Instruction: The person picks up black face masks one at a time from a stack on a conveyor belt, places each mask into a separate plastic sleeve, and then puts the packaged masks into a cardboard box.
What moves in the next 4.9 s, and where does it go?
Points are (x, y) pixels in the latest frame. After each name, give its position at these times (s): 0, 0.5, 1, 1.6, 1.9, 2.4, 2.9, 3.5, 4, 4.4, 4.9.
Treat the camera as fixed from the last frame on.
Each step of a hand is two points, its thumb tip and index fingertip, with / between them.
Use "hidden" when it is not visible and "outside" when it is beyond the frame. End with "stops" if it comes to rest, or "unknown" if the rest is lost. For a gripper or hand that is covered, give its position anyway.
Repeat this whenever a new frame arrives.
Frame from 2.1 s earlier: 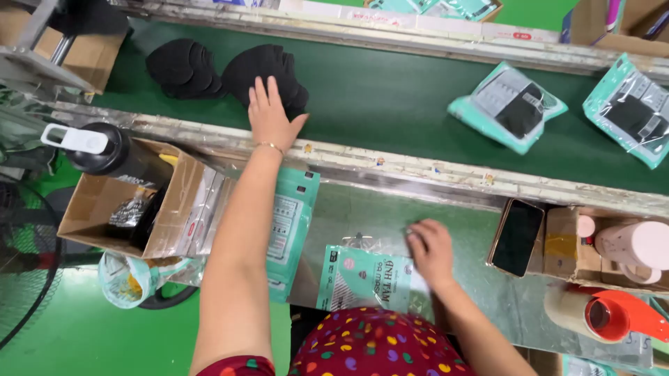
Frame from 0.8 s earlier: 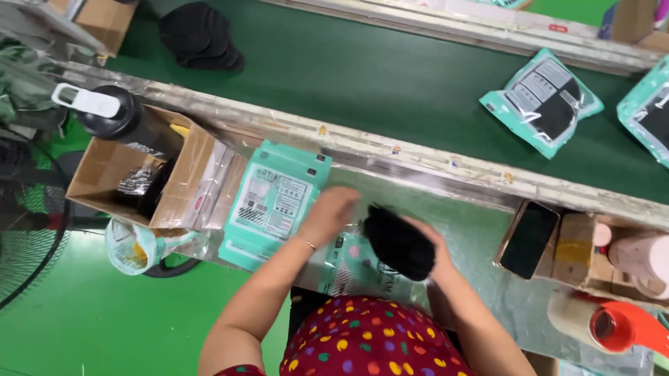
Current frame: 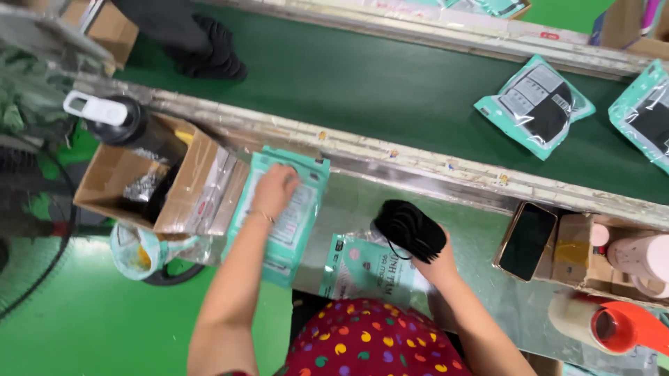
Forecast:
stack of black face masks: (411, 230) (421, 214) (393, 236) (368, 242) (369, 264) (369, 255) (494, 136) stops
stack of black face masks: (209, 50) (209, 50) (209, 50) (209, 50) (209, 50) (209, 50) (209, 50) (405, 224) (393, 226) (390, 248) (413, 229)
teal plastic mask pouch: (278, 212) (356, 212) (380, 237) (373, 236) (378, 257) (379, 250) (480, 134) stops
left hand: (299, 183)/(294, 177) (364, 253)/(377, 243) (376, 214)/(371, 211) (362, 193)/(356, 193) (390, 237)/(385, 233) (377, 225)/(371, 218) (327, 104)/(289, 54) (384, 240)/(402, 233) (374, 243)/(375, 194) (367, 236)/(382, 213) (294, 181)/(291, 171)
right hand: (414, 250)/(409, 235) (407, 225)/(410, 212) (383, 260)/(381, 243) (388, 261)/(384, 247) (389, 242)/(390, 238) (397, 243)/(402, 242) (413, 232)/(418, 223) (415, 227)/(411, 204) (393, 247)/(402, 218) (384, 264)/(397, 223) (407, 240)/(402, 224)

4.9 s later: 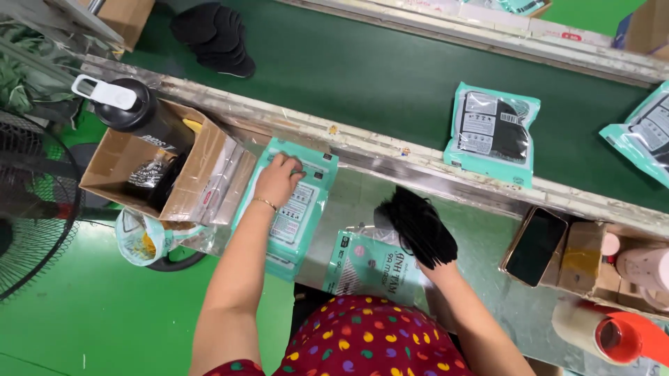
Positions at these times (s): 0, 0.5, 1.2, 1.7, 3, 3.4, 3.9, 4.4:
stack of black face masks: (420, 226) (404, 229) (395, 240) (365, 244) (527, 101) stops
stack of black face masks: (212, 39) (212, 39) (212, 39) (212, 39) (212, 39) (326, 73) (418, 223) (404, 246)
teal plastic mask pouch: (290, 204) (321, 193) (373, 241) (371, 238) (527, 94) stops
left hand: (300, 172)/(297, 162) (344, 202)/(347, 192) (382, 218)/(380, 215) (374, 206)/(369, 206) (332, 103)/(293, 45) (325, 101)/(329, 90) (388, 242)/(388, 187) (361, 224)/(374, 204)
right hand: (413, 236)/(408, 220) (397, 248)/(395, 227) (380, 260)/(377, 240) (392, 245)/(385, 239) (414, 233)/(417, 222) (420, 229)/(428, 211) (398, 253)/(433, 200) (407, 241)/(403, 221)

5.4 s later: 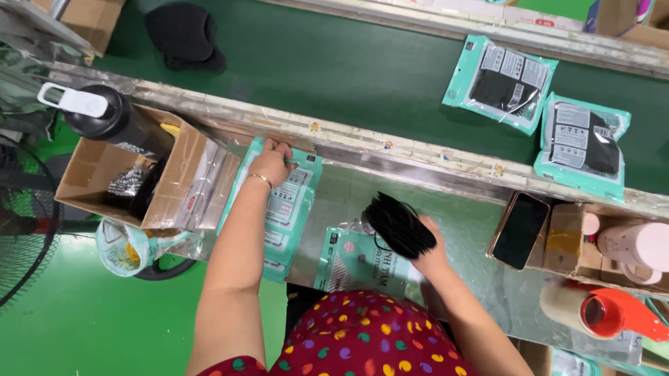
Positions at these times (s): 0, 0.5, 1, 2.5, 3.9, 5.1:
stack of black face masks: (400, 225) (394, 231) (415, 205) (370, 255) (544, 127) (544, 127)
stack of black face masks: (184, 37) (184, 37) (184, 37) (184, 37) (184, 37) (398, 219)
teal plastic mask pouch: (278, 196) (280, 194) (341, 200) (377, 250) (528, 123) (528, 123)
left hand: (293, 168)/(288, 161) (293, 166)/(288, 160) (355, 233)/(365, 228) (385, 227)/(381, 222) (280, 80)/(278, 56) (372, 224)/(374, 192)
right hand: (402, 239)/(404, 223) (400, 234)/(397, 216) (399, 221)/(400, 210) (392, 235)/(392, 230) (394, 225)/(397, 213) (391, 240)/(412, 198)

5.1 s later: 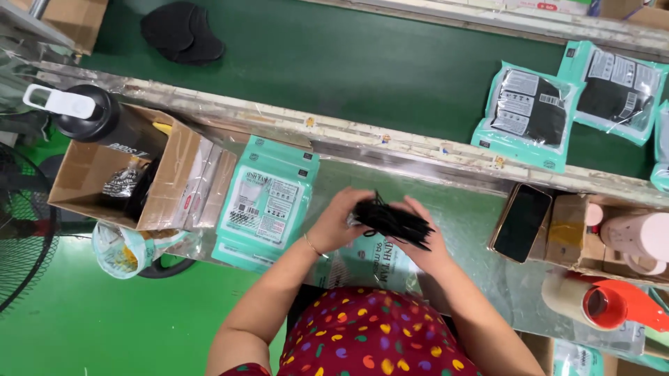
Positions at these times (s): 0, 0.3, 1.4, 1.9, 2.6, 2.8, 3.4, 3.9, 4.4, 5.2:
stack of black face masks: (392, 221) (384, 225) (393, 221) (385, 233) (381, 236) (372, 234) (348, 250) (352, 272) (356, 269) (382, 198)
teal plastic mask pouch: (267, 200) (267, 200) (268, 197) (311, 211) (335, 249) (337, 247) (351, 245) (361, 267) (361, 263) (389, 198)
left hand: (368, 226)/(369, 193) (372, 248)/(375, 192) (303, 193)/(295, 181) (347, 224)/(351, 210) (359, 221)/(355, 215) (352, 215)/(349, 214) (353, 210)/(348, 208) (369, 246)/(367, 239) (369, 247)/(368, 235) (332, 181)/(325, 159)
right hand: (387, 241)/(407, 198) (381, 263)/(403, 199) (385, 247)/(384, 231) (379, 244)/(382, 205) (370, 257)/(372, 242) (373, 252)/(369, 236) (376, 260)/(375, 245) (377, 246)/(376, 243) (376, 248)/(374, 243) (433, 211)/(428, 210)

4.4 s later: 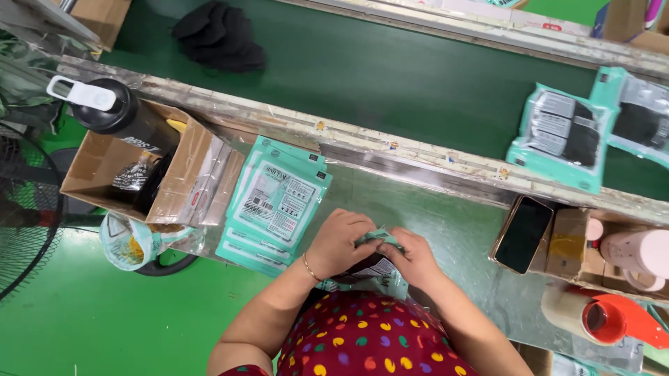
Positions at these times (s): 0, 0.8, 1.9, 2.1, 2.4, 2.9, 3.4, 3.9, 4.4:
stack of black face masks: (365, 265) (392, 199) (529, 120) stops
stack of black face masks: (217, 38) (217, 38) (420, 233) (404, 221) (397, 233) (407, 230) (405, 222) (412, 215) (404, 233)
teal plastic mask pouch: (371, 259) (400, 199) (516, 109) stops
teal plastic mask pouch: (279, 196) (279, 196) (279, 196) (279, 196) (279, 196) (279, 196) (279, 201) (333, 208) (340, 229)
left hand: (377, 246)/(376, 234) (344, 178)/(338, 157) (387, 237)/(396, 210) (384, 251)/(384, 191) (382, 248)/(373, 185) (315, 186)/(322, 179) (300, 179)/(293, 173) (356, 247)/(365, 241) (361, 255)/(371, 251)
right hand: (383, 248)/(381, 243) (442, 216)/(437, 214) (406, 242)/(413, 215) (392, 253)/(429, 200) (386, 251)/(402, 216) (395, 235)/(392, 215) (403, 235)/(407, 223) (399, 228)/(401, 213) (382, 249)/(379, 237)

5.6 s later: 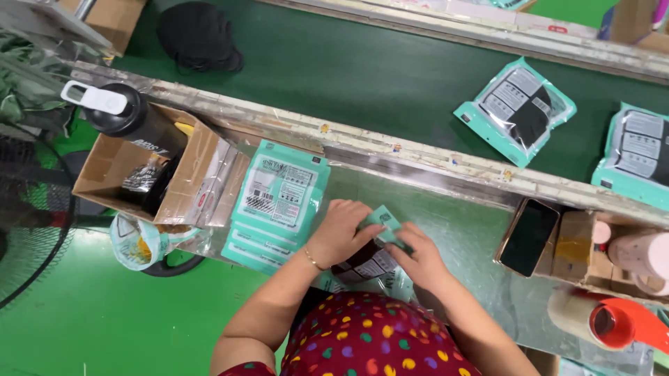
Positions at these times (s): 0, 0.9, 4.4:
stack of black face masks: (361, 258) (371, 269) (561, 132)
teal plastic mask pouch: (368, 249) (379, 263) (558, 117)
left hand: (377, 225)/(369, 219) (383, 242)/(381, 237) unknown
right hand: (388, 249)/(391, 240) (388, 248)/(385, 240) (412, 231)/(413, 227)

